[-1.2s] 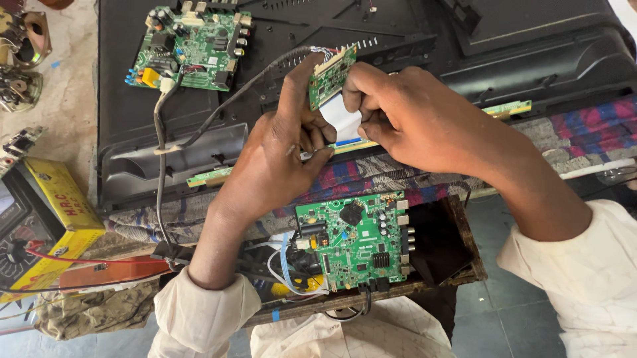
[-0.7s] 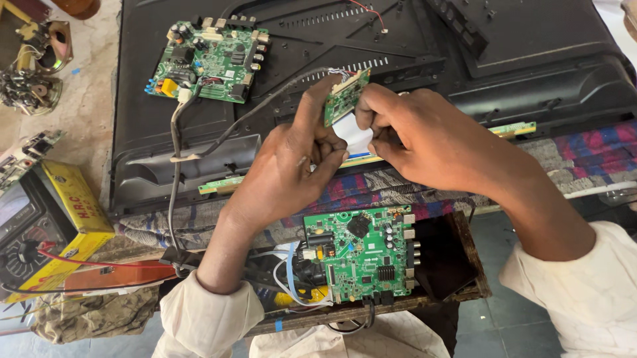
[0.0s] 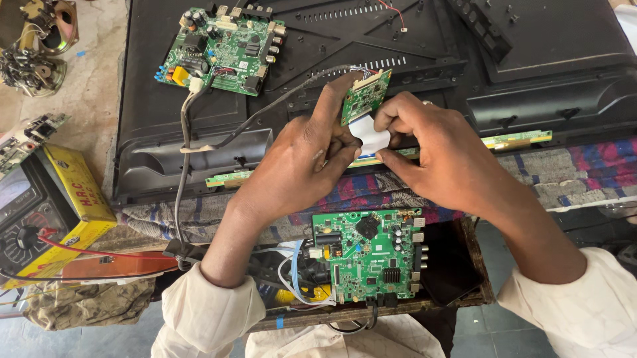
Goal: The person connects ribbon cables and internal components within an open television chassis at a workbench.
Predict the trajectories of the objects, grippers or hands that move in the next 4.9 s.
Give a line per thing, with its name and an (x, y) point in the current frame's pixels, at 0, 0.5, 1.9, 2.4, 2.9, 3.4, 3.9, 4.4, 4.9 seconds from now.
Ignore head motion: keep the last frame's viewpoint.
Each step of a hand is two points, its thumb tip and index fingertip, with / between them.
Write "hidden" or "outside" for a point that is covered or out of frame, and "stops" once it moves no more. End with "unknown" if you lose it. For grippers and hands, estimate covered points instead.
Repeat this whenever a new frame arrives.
small green circuit board: (365, 96) (368, 95) (367, 90) (365, 87) (355, 85) (350, 89) (348, 102) (343, 105) (341, 103)
black sleeved cable: (264, 109) (264, 110) (269, 104) (268, 99) (255, 99) (256, 99) (244, 117) (240, 117) (230, 125)
left hand: (354, 148)/(352, 68) (355, 149)/(356, 69) (357, 151)/(356, 69) (355, 148)/(353, 66) (353, 149)/(339, 60) (351, 141)/(338, 73) (333, 117)/(327, 99) (321, 121)/(324, 102) (311, 120)/(321, 104)
right hand: (377, 157)/(385, 128) (375, 156)/(380, 125) (378, 161)/(371, 111) (374, 155)/(371, 108) (394, 160)/(386, 113) (409, 162)/(410, 122) (451, 207)/(451, 192) (459, 226)/(460, 216) (466, 216)/(466, 206)

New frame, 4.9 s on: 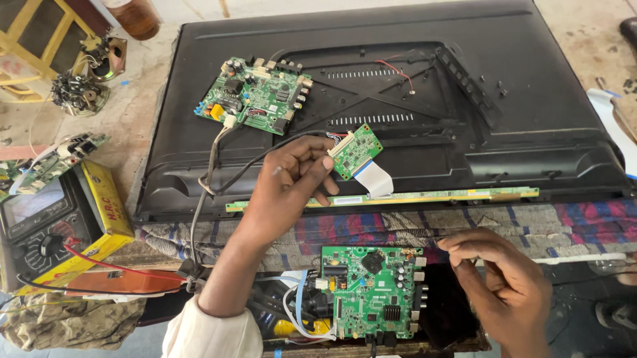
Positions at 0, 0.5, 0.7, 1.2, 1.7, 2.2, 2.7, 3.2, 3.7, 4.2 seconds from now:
small green circuit board: (355, 151) (368, 173) (367, 187) (337, 167) (338, 172) (341, 170) (370, 121) (369, 140) (373, 113) (377, 149)
white flat ribbon cable: (375, 179) (374, 198) (370, 205) (366, 183) (360, 186) (358, 184) (378, 147) (378, 172) (380, 159) (383, 181)
black sleeved cable: (259, 159) (266, 170) (266, 177) (227, 197) (256, 189) (190, 190) (301, 86) (317, 81) (321, 81) (328, 112)
left hand: (329, 162)/(338, 150) (336, 187)/(348, 172) (334, 203)/(344, 187) (303, 186)/(290, 143) (269, 193)/(263, 169) (220, 176)/(220, 166) (274, 102)/(279, 96) (293, 103)/(298, 83) (309, 106)/(309, 66) (308, 114)/(314, 99)
right hand: (457, 260)/(458, 250) (432, 224)/(432, 213) (436, 213)/(434, 202) (431, 213)/(432, 200) (333, 209)/(346, 139) (333, 196)/(340, 143) (352, 125)/(376, 95) (366, 131)/(365, 108) (380, 102)/(378, 87) (388, 120)/(375, 97)

